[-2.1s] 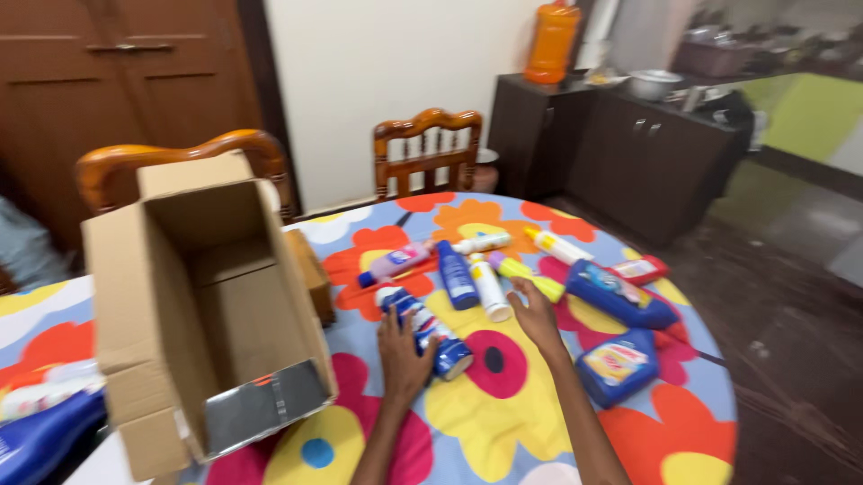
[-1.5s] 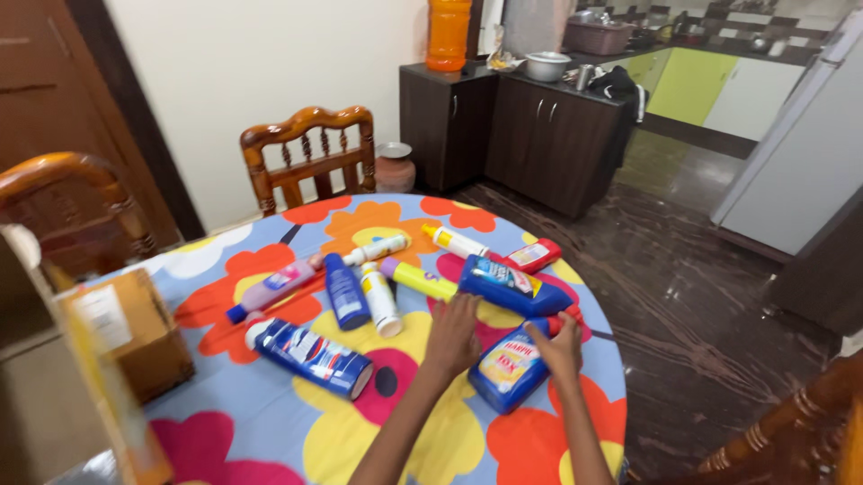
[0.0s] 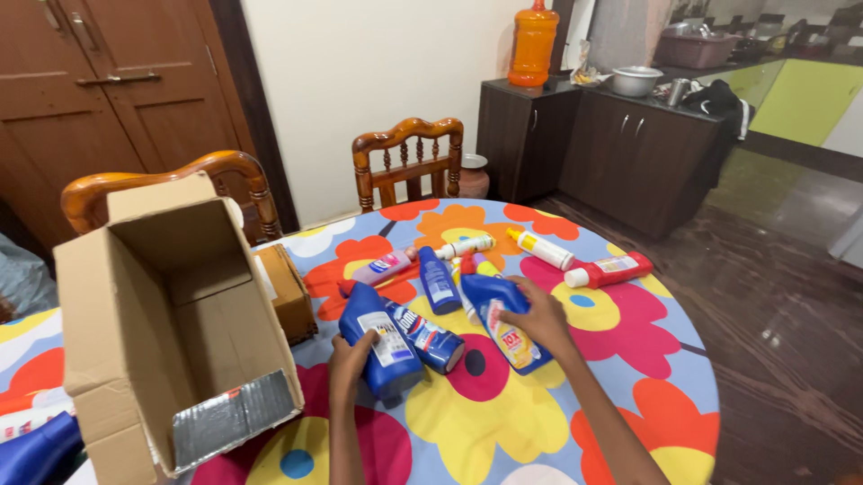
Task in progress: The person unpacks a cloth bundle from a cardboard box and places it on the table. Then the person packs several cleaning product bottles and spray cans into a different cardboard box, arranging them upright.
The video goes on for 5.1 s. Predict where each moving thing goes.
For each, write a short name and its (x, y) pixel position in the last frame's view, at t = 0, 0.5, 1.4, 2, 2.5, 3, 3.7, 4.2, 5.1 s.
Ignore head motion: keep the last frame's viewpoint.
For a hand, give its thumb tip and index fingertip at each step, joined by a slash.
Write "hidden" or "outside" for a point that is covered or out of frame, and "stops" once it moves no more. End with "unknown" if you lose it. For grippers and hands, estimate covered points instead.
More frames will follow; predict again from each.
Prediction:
large blue toilet cleaner bottle with red cap: (378, 339) (379, 354) (332, 361) stops
blue Harpic 10X bottle: (507, 323) (444, 315) (445, 324) stops
red Harpic bottle with white cap: (611, 271) (611, 271) (608, 270) (605, 270) (554, 275) (455, 335) (429, 347) stops
pink bottle with blue cap: (382, 268) (382, 268) (382, 268) (387, 262) (383, 266) (388, 294) (392, 348) (360, 351) (360, 351)
slim white and pale green spray bottle: (465, 247) (465, 247) (465, 247) (465, 247) (465, 247) (465, 247) (465, 247) (465, 247) (471, 225)
white bottle with yellow cap: (542, 248) (542, 248) (542, 248) (542, 248) (542, 248) (542, 248) (542, 248) (542, 248) (519, 261)
left hand: (373, 333)/(348, 337) (387, 334)/(329, 333) (446, 271)/(421, 251) (398, 268)/(380, 251) (392, 242)/(359, 246) (405, 304)/(378, 291) (400, 344)/(417, 343) (462, 271)/(467, 259) (477, 238)/(463, 236)
right hand: (499, 319)/(511, 279) (435, 289)/(442, 281) (576, 270)/(594, 263) (585, 264)/(603, 257) (548, 281)/(570, 258) (463, 334)/(437, 323) (486, 315)/(464, 296) (527, 282)/(526, 264) (522, 274)/(522, 244)

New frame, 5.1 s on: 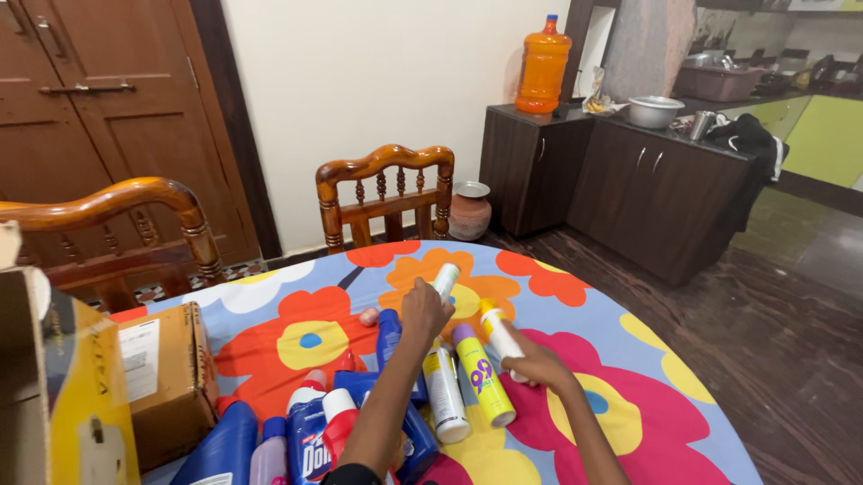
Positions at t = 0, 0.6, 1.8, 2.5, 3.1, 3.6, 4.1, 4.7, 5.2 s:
large blue toilet cleaner bottle with red cap: (220, 455) (220, 455) (220, 455) (220, 455) (220, 455) (220, 455) (220, 455) (220, 455) outside
pink bottle with blue cap: (270, 458) (270, 458) (270, 458) outside (257, 474) (477, 366) (681, 431) (704, 472) (704, 472)
slim white and pale green spray bottle: (441, 286) (407, 352) (408, 408) (404, 430) (404, 430) (404, 430) (404, 430) (402, 443) outside
white bottle with yellow cap: (503, 341) (477, 341) (470, 358) (481, 445) (488, 480) (493, 449) (497, 426) (491, 433) (477, 434)
yellow spray can with purple cap: (481, 376) (463, 382) (468, 402) (480, 480) (480, 472) (480, 472) (480, 472) (481, 459) (466, 466)
left hand: (449, 304)/(430, 301) (428, 345)/(394, 340) (403, 355)/(390, 346) outside (245, 476)/(223, 437) (380, 433)/(373, 394) (518, 451)/(507, 424) (405, 435)/(386, 392) outside
right hand: (505, 366)/(509, 318) (427, 388)/(471, 335) (430, 418)/(464, 348) (407, 454)/(437, 385) outside/(306, 442) (472, 388)/(489, 353) (647, 453)/(711, 438) (490, 452)/(508, 404) (435, 478)/(454, 416)

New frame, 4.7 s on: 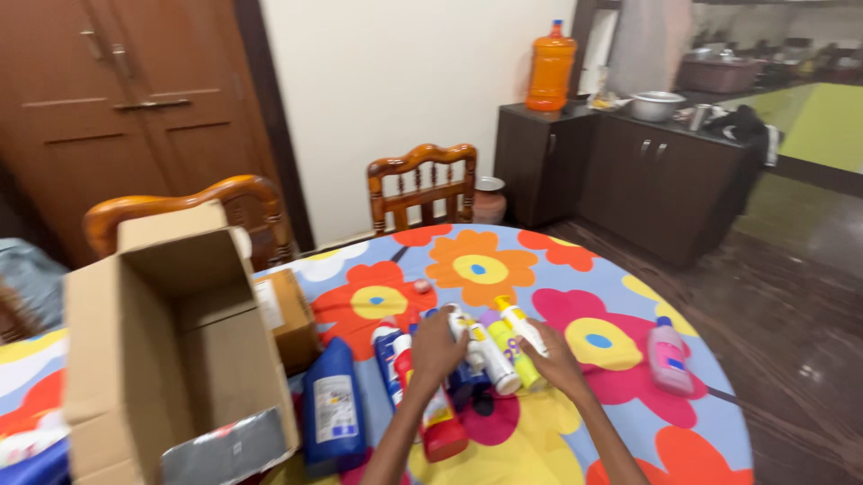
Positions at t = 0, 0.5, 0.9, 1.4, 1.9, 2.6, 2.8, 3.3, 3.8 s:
large blue toilet cleaner bottle with red cap: (333, 407) (350, 413) (339, 408) outside stops
red Harpic bottle with white cap: (431, 407) (431, 407) (400, 408) (349, 444) stops
slim white and pale green spray bottle: (465, 337) (442, 354) stops
white bottle with yellow cap: (522, 330) (510, 341) (496, 328) (470, 377) stops
yellow spray can with purple cap: (515, 353) (503, 366) (494, 361) (458, 393) stops
large blue Nivea pump bottle: outside outside outside outside outside outside outside (201, 356) (223, 350)
open cardboard box with black tape: (182, 350) (182, 350) (182, 350) (182, 350) (182, 350) (182, 350) (182, 350) (186, 367) (186, 370)
left hand: (467, 332)/(452, 309) (360, 391)/(334, 376) (383, 378)/(343, 358) (146, 428)/(123, 372) outside outside outside/(35, 439) (173, 433)/(179, 398) (244, 476)/(215, 435)
right hand: (521, 343)/(531, 318) (484, 369)/(493, 337) (470, 357)/(484, 317) (189, 413)/(175, 358) outside outside outside/(59, 479) (206, 424)/(253, 350) (233, 392)/(278, 338)

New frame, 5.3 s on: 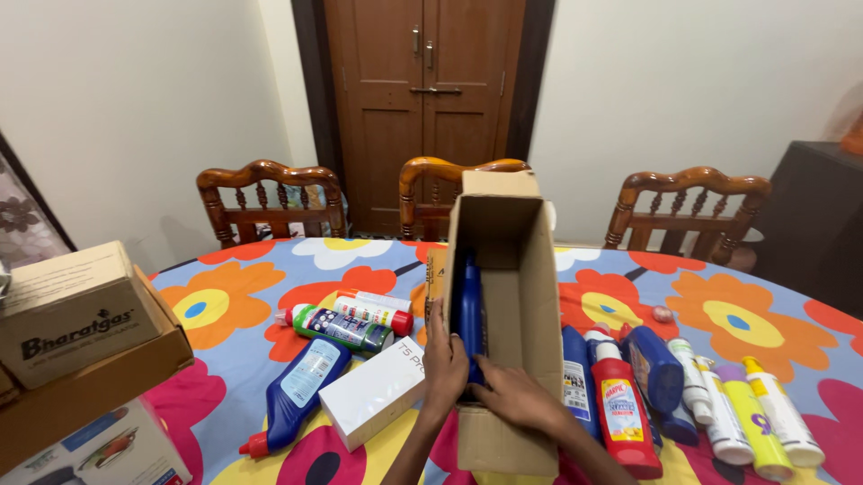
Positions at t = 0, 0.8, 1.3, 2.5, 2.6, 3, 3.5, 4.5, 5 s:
large blue toilet cleaner bottle with red cap: (574, 384) (574, 384) (574, 384) (585, 351) (603, 315) (487, 315) stops
blue Harpic 10X bottle: (653, 366) (653, 366) (653, 366) (653, 366) (653, 366) (653, 366) (653, 366) (638, 356) (641, 341)
open cardboard box with black tape: (499, 310) (495, 307) (489, 305) (490, 304) (488, 305) (484, 304) (481, 302) (486, 306) (488, 304)
right hand: (472, 390)/(482, 352) (463, 389)/(483, 327) (465, 386)/(474, 357) (565, 354)/(609, 310) (590, 337)/(649, 289) (475, 345)/(515, 290) (475, 366)/(504, 306) (621, 356)/(647, 342) (656, 359)/(654, 349)

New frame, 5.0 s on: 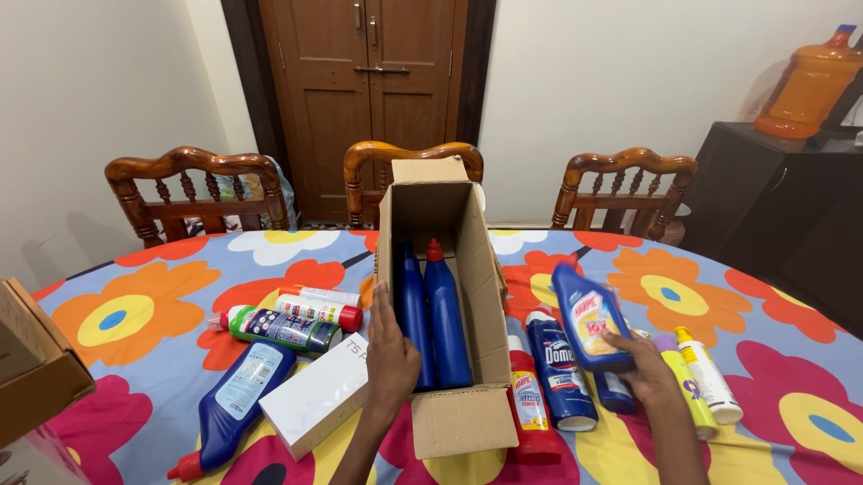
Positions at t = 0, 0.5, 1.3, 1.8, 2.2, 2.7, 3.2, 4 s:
large blue toilet cleaner bottle with red cap: (446, 321) (446, 321) (446, 321) (446, 321) (446, 321) (446, 321) (446, 321) (466, 324)
blue Harpic 10X bottle: (591, 319) (486, 277) (463, 299) (457, 315) (453, 306) (454, 309) (456, 310) (573, 349)
left hand: (399, 341)/(378, 283) (400, 339)/(380, 280) (400, 339)/(381, 281) (399, 339)/(380, 281) (401, 340)/(381, 282) (402, 341)/(384, 283) (398, 341)/(377, 283) (455, 308)/(436, 306)
right hand: (605, 336)/(603, 326) (489, 312)/(525, 258) (444, 327)/(465, 278) (467, 327)/(480, 305) (430, 356)/(469, 307) (432, 359)/(470, 304) (438, 346)/(474, 299) (581, 338)/(601, 341)

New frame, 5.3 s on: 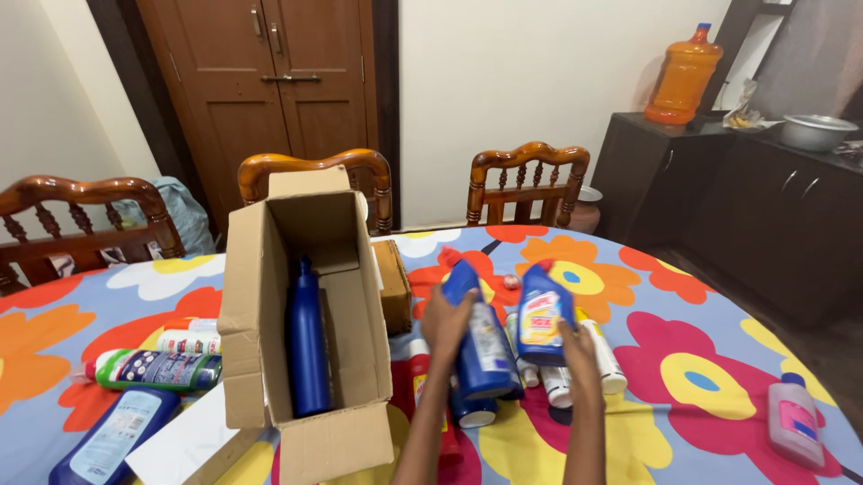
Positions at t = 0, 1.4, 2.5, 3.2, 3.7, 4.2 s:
large blue toilet cleaner bottle with red cap: (479, 334) (406, 356) stops
blue Harpic 10X bottle: (543, 318) (461, 305) (460, 324) stops
small dark blue lotion bottle: hidden (497, 340) (317, 287) (333, 317) (326, 319) (326, 319)
left hand: (474, 292)/(441, 284) (475, 331)/(471, 310) (353, 284)/(318, 284) (356, 321)/(349, 291) (359, 343)/(358, 338) (353, 345)/(356, 340)
right hand: (561, 321)/(562, 319) (488, 346)/(508, 342) (437, 306)/(429, 289) (393, 330)/(388, 306) (393, 334)/(388, 309) (456, 310)/(455, 292)

